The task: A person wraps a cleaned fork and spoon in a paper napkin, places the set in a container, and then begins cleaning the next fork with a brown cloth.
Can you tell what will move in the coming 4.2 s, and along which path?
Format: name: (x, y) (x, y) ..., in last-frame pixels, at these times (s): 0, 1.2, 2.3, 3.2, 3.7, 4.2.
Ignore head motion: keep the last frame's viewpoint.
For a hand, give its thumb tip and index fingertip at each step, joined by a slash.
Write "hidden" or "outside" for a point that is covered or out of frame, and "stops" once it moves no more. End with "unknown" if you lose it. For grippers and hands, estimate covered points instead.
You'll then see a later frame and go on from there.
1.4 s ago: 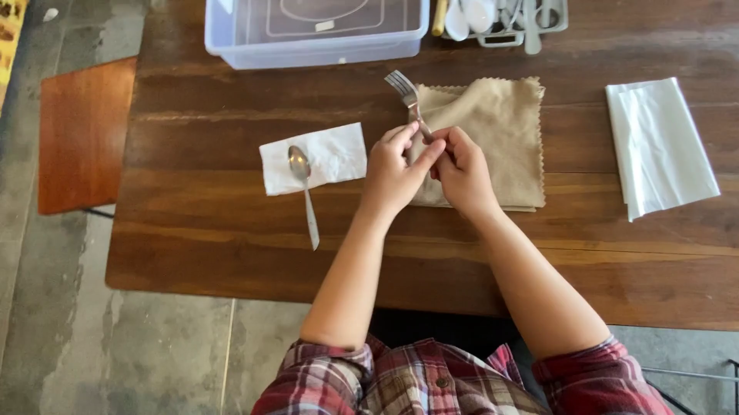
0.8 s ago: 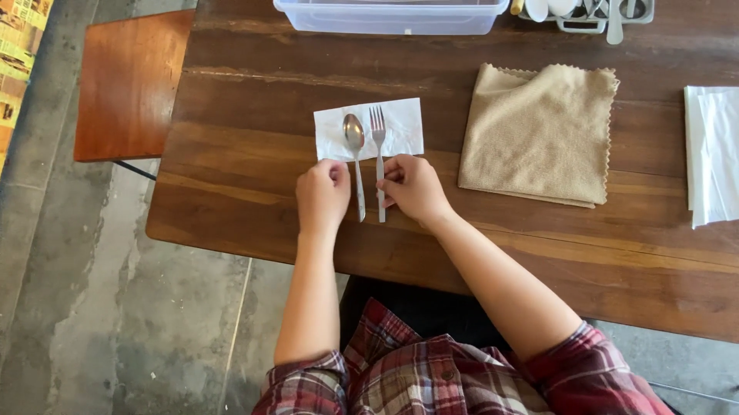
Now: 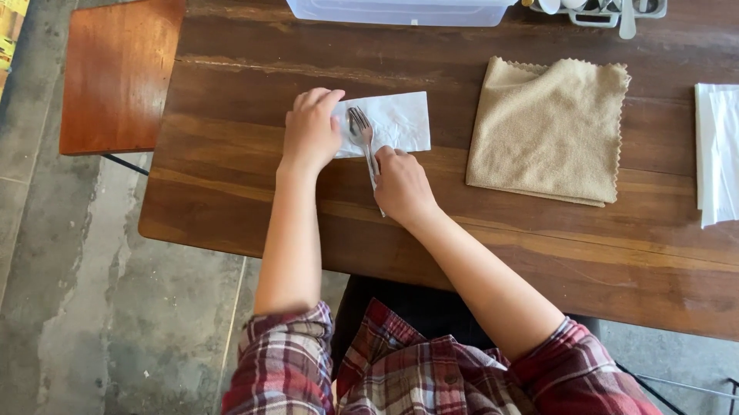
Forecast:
metal fork: (368, 148) (367, 132) (388, 172) (355, 141) (358, 128) (366, 127)
metal spoon: (367, 148) (363, 127) (389, 175) (356, 138) (355, 127) (354, 126)
white paper napkin: (381, 124) (367, 118) (375, 114) (358, 130) (349, 132) (339, 134)
left hand: (332, 121)/(340, 96) (343, 142)/(331, 113) (365, 147)/(372, 144) (320, 168)/(333, 168) (310, 163)/(322, 160) (297, 151)/(310, 157)
right hand: (380, 179)/(381, 164) (375, 163)/(382, 162) (399, 114)/(416, 107) (383, 168)/(386, 163) (381, 148)/(389, 144) (398, 136)/(390, 121)

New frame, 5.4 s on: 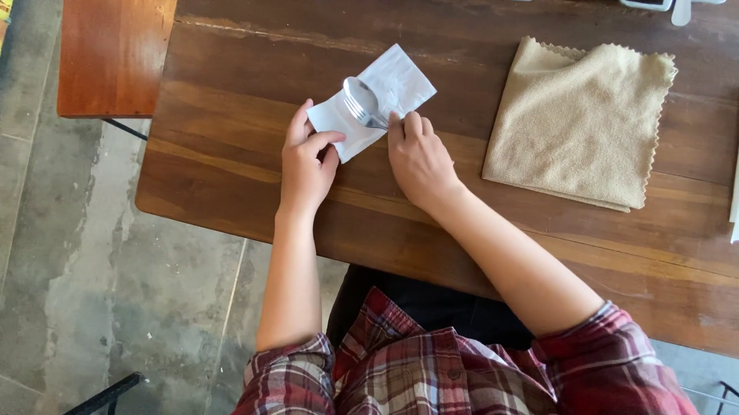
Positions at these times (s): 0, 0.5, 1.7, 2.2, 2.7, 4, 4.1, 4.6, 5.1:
metal fork: (367, 115) (367, 114) (369, 141) (369, 140) (371, 141) (403, 140) (409, 141) (440, 146) (439, 146)
metal spoon: (371, 107) (371, 100) (374, 129) (373, 133) (373, 129) hidden hidden (438, 137) (437, 139)
white paper napkin: (372, 104) (372, 103) (371, 129) (371, 128) (370, 124) (381, 111) (381, 112) (368, 110) (369, 103)
left hand: (330, 147)/(341, 138) (334, 148)/(343, 143) (373, 181)/(376, 180) (371, 178)/(374, 181) (375, 173)/(374, 174) (379, 114)/(372, 113) (378, 106)/(376, 110) (344, 141)/(332, 139) (344, 128)/(337, 122)
right hand: (398, 138)/(393, 120) (390, 139)/(391, 109) (392, 143)/(389, 140) (396, 137)/(396, 142) (396, 139)/(395, 140) (413, 142)/(390, 129) (393, 145)/(388, 126) (371, 141)/(365, 131) (364, 146)/(353, 118)

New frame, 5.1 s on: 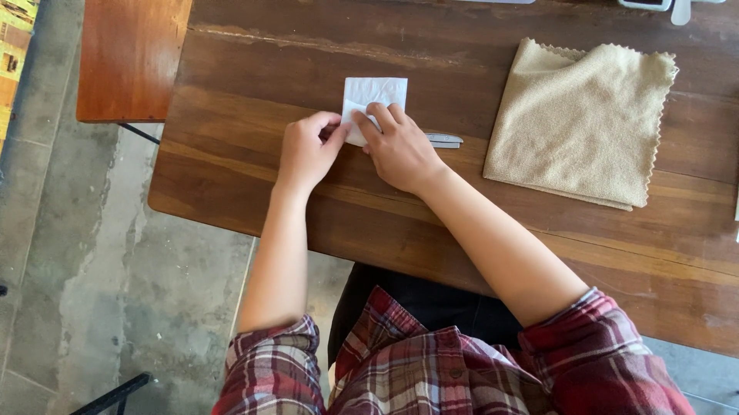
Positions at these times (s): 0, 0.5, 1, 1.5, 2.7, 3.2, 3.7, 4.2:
metal fork: (443, 145) (447, 157) (433, 136) (431, 124) (434, 92) (426, 74) (423, 73) hidden
metal spoon: (441, 138) (444, 140) (428, 119) (429, 114) (431, 82) (419, 66) (418, 68) hidden
white paper napkin: (374, 104) (371, 102) (371, 104) (375, 104) (366, 118) (362, 131) (363, 124) (375, 125)
left hand: (349, 128)/(343, 122) (352, 116)/(353, 119) (346, 119)/(350, 114) (364, 107)/(353, 84) (367, 114)/(360, 112) (362, 147)/(356, 136) (362, 131)/(348, 138) (349, 118)/(351, 127)
right hand: (369, 146)/(358, 119) (369, 144)/(362, 118) (366, 139)/(361, 120) (372, 131)/(366, 129) (361, 113)/(373, 124) (388, 107)/(384, 123) (375, 134)/(377, 122) (393, 118)/(400, 116)

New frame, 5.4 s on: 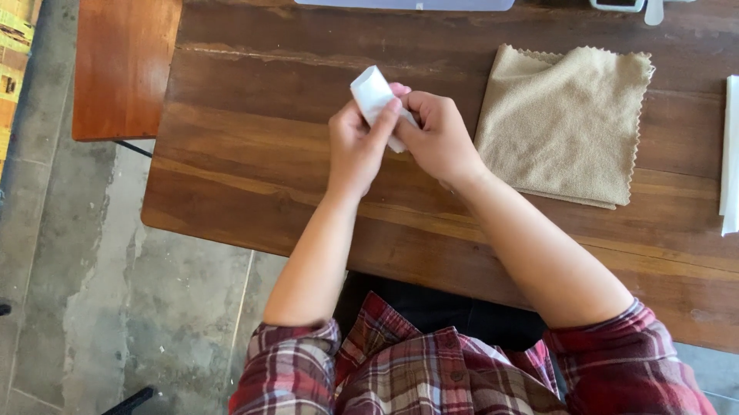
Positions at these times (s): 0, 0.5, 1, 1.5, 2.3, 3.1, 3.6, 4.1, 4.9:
metal fork: hidden (398, 137) (399, 140) hidden hidden hidden (563, 156) (566, 145) (570, 128)
metal spoon: hidden (398, 134) (399, 137) hidden hidden hidden (563, 156) (564, 139) (566, 113)
white paper napkin: (376, 104) (359, 94) (363, 97) (472, 88) (560, 96) (548, 104) (547, 106) (578, 83) (541, 100)
left hand: (396, 102)/(402, 91) (361, 83)/(381, 77) (372, 83)/(387, 86) (484, 74)/(495, 84) (547, 106)/(558, 106) (555, 120)/(518, 42) (507, 94)/(513, 92) (545, 128)/(577, 100) (483, 93)/(500, 66)
right hand: (393, 116)/(403, 134) (406, 142)/(400, 156) (409, 146)/(401, 163) (489, 121)/(486, 139) (567, 129)/(547, 135) (585, 119)/(578, 109) (588, 123)/(582, 115) (554, 129)/(574, 115) (595, 121)/(579, 99)

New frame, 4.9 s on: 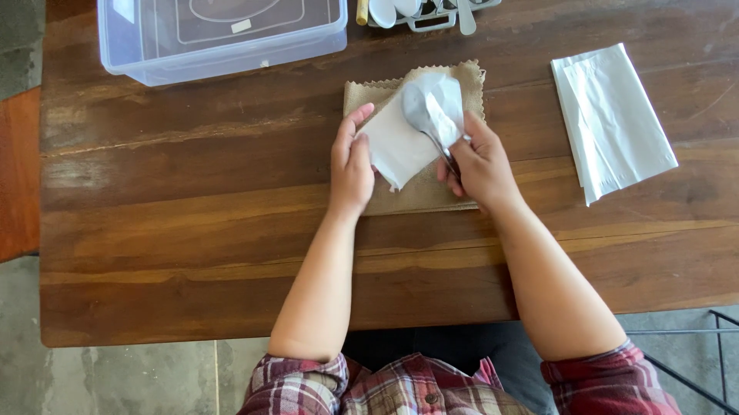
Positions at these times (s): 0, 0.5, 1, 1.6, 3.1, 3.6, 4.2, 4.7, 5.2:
metal fork: (440, 148) (472, 109) (410, 115) (383, 139) hidden hidden (392, 150) (397, 146) (450, 172)
metal spoon: (432, 135) (469, 102) (402, 112) (376, 136) (381, 144) (388, 153) (392, 149) (397, 146) (450, 171)
white paper napkin: (409, 128) (387, 133) (369, 127) (374, 126) (386, 118) (385, 119) (392, 120) (398, 119) (400, 114)
left hand: (358, 134)/(367, 106) (355, 164)/(323, 102) (323, 123)/(286, 93) (331, 151)/(300, 107) (345, 135)/(343, 124) (353, 140)/(357, 137) (369, 135)/(363, 135) (385, 134)/(369, 130) (378, 108)/(384, 113)
right hand: (455, 137)/(439, 120) (477, 116)/(475, 110) (427, 125)/(425, 129) (402, 146)/(402, 147) (408, 154)/(409, 161) (401, 158)/(407, 160) (413, 149)/(411, 155) (412, 158)/(414, 158) (386, 140)/(381, 126)

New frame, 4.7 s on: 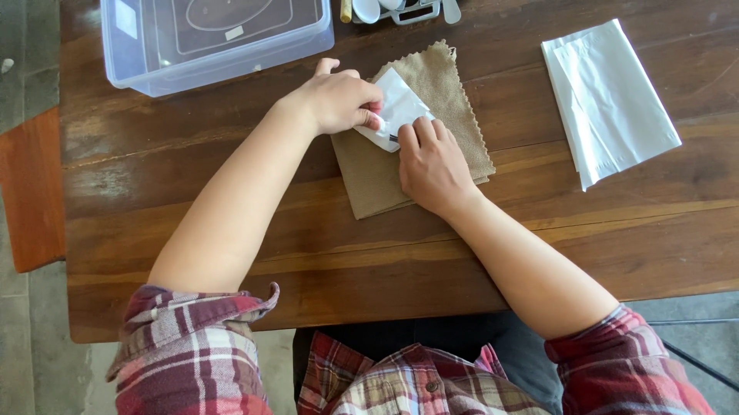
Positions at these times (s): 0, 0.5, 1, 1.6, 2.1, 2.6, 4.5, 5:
metal fork: (394, 138) (448, 162) (457, 162) (471, 138) (473, 121) hidden hidden hidden
metal spoon: (394, 138) (448, 161) (457, 161) (471, 136) (473, 115) hidden hidden hidden
white paper napkin: (394, 111) (396, 106) (394, 108) (370, 118) (364, 141) (378, 132) hidden hidden
left hand: (382, 127)/(366, 123) (373, 100)/(381, 106) (391, 101)/(392, 95) (384, 107)/(369, 95) (383, 128)/(371, 121) (368, 131)/(367, 131) (369, 94)/(371, 88) (373, 92)/(373, 87)
right hand: (410, 149)/(411, 150) (382, 133)/(376, 119) (390, 123)/(382, 111) (389, 118)/(382, 118) (384, 128)/(391, 130) (387, 137)/(374, 106) outside unknown

